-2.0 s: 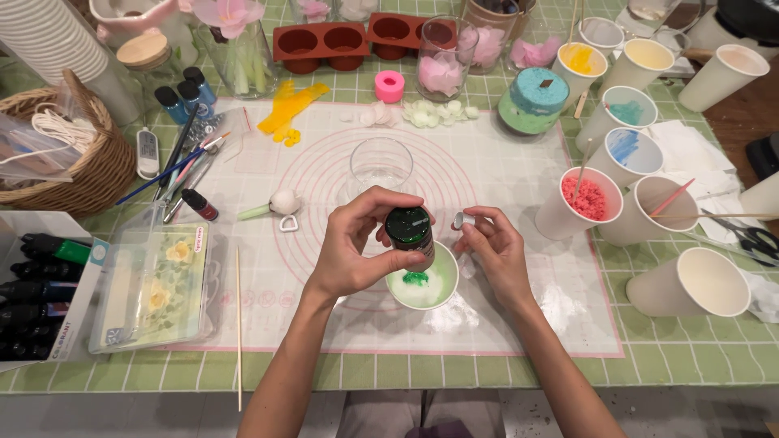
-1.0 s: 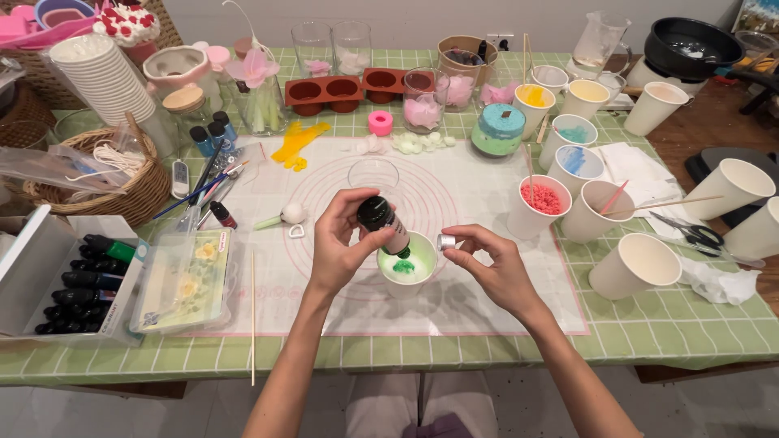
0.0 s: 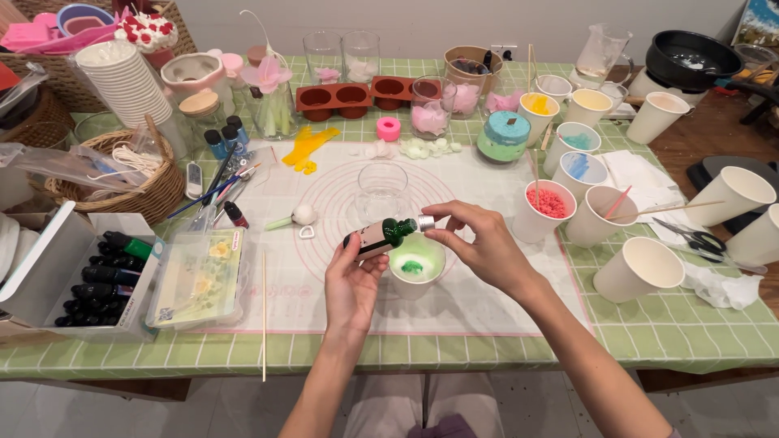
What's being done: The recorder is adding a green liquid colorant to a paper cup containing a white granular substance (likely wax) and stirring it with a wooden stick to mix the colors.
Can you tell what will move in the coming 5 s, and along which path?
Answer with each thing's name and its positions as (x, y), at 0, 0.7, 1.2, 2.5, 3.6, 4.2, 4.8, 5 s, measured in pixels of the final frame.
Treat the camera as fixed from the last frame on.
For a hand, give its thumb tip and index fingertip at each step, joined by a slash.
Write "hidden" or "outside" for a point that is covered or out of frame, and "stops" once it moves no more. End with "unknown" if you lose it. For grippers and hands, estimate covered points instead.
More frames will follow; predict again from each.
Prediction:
dark green colorant bottle: (376, 237) (384, 239) (377, 236) (241, 178) (255, 188) stops
small silver bottle cap: (425, 223) (427, 227) (419, 222) hidden (245, 167) stops
long wooden skewer: (669, 208) (669, 208) (669, 208) (669, 208) (660, 212) (723, 166) (683, 211) (679, 211)
left hand: (351, 237)/(361, 235) (361, 240)/(368, 236) (353, 236)/(364, 233) (261, 187)/(238, 171) (556, 137)/(561, 113) (535, 131)/(535, 113) (497, 202)/(486, 132) (438, 293)/(445, 196)
right hand: (430, 237)/(424, 210) (425, 226)/(437, 229) (415, 236)/(401, 204) (475, 282)/(485, 256) (684, 201)/(680, 196) (776, 136)/(760, 140) (671, 210)/(680, 200) (715, 221)/(711, 213)

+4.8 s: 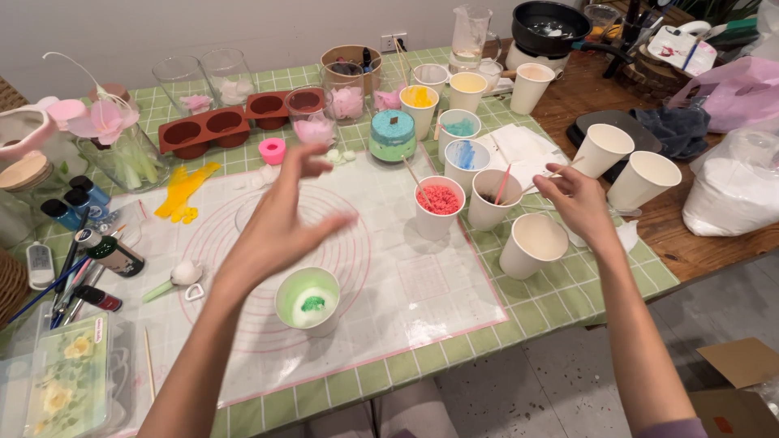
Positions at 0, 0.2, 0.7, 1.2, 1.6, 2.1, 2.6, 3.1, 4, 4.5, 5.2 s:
paper cup of green-tinted wax: (308, 301) (308, 301) (398, 268) (405, 272) (368, 278) (370, 283) (372, 286) (372, 285) (377, 287) stops
wooden stirring stick: (150, 366) (150, 366) (150, 366) (150, 366) (151, 391) (221, 307) (315, 258) (329, 269) (346, 266) stops
left hand: (351, 221)/(322, 148) (316, 331)/(304, 222) (402, 308)/(388, 238) (183, 365)/(180, 349) (153, 393)/(154, 380) (251, 288)/(260, 289) (346, 261)/(338, 266) (349, 272)/(350, 273) (361, 264)/(365, 265) (367, 260)/(365, 264) (370, 269)/(370, 270)
right hand: (539, 180)/(547, 167) (576, 183)/(574, 175) (434, 316)/(447, 253) (370, 311)/(393, 263) (340, 321)/(358, 267) (345, 319)/(362, 258) (344, 315)/(362, 254) (344, 316)/(362, 256) stops

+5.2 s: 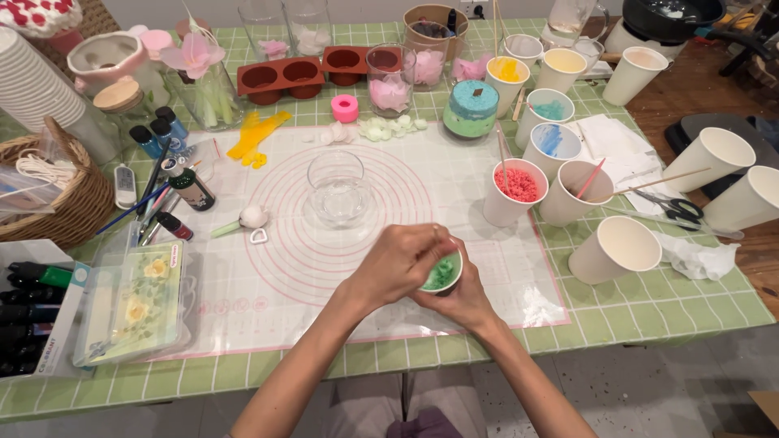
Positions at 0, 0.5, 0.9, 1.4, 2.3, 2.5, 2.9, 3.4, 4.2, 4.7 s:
wooden stirring stick: (436, 240) (439, 238) (449, 242) (450, 239) (424, 235) (424, 236) (414, 236) (416, 236) (441, 251) (435, 249)
left hand: (452, 247)/(449, 248) (454, 248)/(444, 252) (456, 248)/(456, 250) (458, 250)/(456, 251) (435, 238)/(427, 248) (434, 239)/(427, 249) (432, 238)/(425, 248) (436, 236)/(429, 246) (453, 262)/(455, 261) (444, 256)/(446, 259)
right hand: (412, 293)/(434, 235) (410, 293)/(431, 240) (412, 293)/(426, 250) (411, 295)/(422, 255) (410, 297)/(431, 236) (410, 297)/(431, 236) (409, 299)/(430, 238) (408, 300)/(430, 236) (414, 308)/(428, 253) (414, 303)/(430, 243)

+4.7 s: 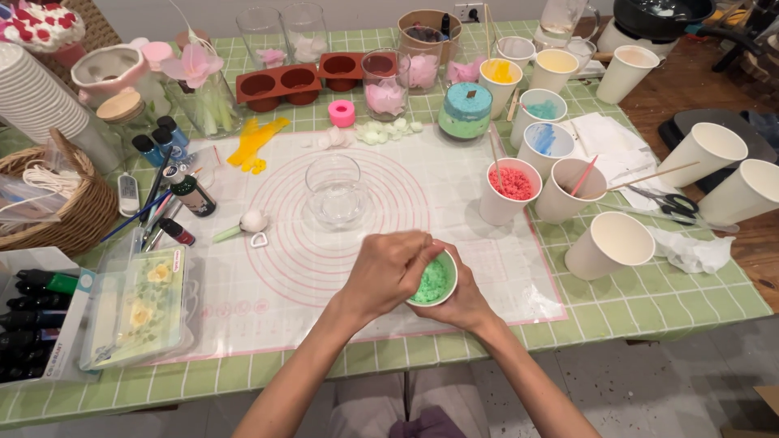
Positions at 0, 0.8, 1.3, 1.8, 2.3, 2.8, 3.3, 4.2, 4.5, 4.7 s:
wooden stirring stick: (427, 248) (426, 258) (415, 248) (397, 243) (394, 243) (405, 246) (404, 245) (431, 257) (432, 248) (433, 243)
left hand: (437, 255)/(439, 258) (429, 258)/(435, 261) (431, 252)/(427, 256) (417, 243)/(412, 255) (413, 244)/(410, 259) (416, 240)/(410, 253) (419, 244)/(412, 256) (438, 255)/(431, 261) (448, 259)/(439, 263) (439, 252)/(429, 258)

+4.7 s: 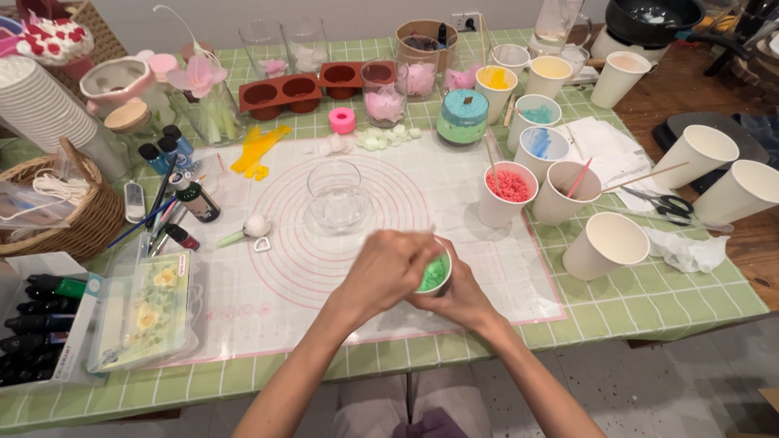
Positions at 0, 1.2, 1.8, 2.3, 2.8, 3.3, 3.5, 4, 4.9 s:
paper cup of green-tinted wax: (430, 269) (434, 272) (434, 232) (422, 243) (420, 261) (433, 263) stops
wooden stirring stick: (432, 240) (422, 244) (430, 206) (408, 228) (382, 253) (388, 263) (392, 255) (409, 241) (411, 234)
left hand: (438, 248)/(428, 254) (432, 247)/(430, 250) (443, 204)/(438, 211) (417, 221)/(411, 229) (395, 253)/(390, 261) (400, 260)/(398, 271) (406, 257)/(407, 265) (425, 242)/(422, 249) (424, 236)/(420, 246)
right hand: (408, 296)/(424, 237) (417, 307)/(440, 243) (407, 253)/(446, 204) (410, 271)/(417, 221) (414, 292)/(415, 232) (423, 290)/(425, 239) (422, 290)/(426, 240) (419, 289)/(429, 234) (418, 284)/(429, 241)

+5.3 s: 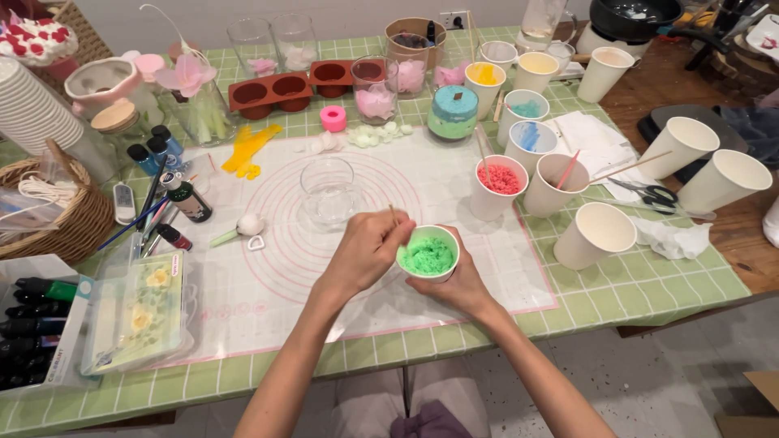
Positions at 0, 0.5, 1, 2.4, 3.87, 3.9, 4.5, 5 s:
paper cup of green-tinted wax: (428, 254) (432, 254) (437, 255) (428, 266) (319, 287) (311, 291) (312, 286) (414, 261)
wooden stirring stick: (398, 226) (403, 230) (424, 232) (403, 239) (293, 256) (276, 250) (267, 257) (395, 244)
left hand: (415, 227)/(410, 238) (416, 227)/(413, 240) (435, 233)/(432, 240) (416, 241)/(415, 249) (299, 251)/(303, 255) (289, 248)/(292, 252) (279, 257)/(286, 260) (407, 243)/(406, 252)
right hand: (410, 281)/(424, 234) (412, 281)/(427, 234) (413, 280)/(429, 231) (410, 291)/(424, 236) (301, 325)/(300, 255) (295, 330)/(293, 256) (295, 328)/(293, 262) (386, 291)/(400, 239)

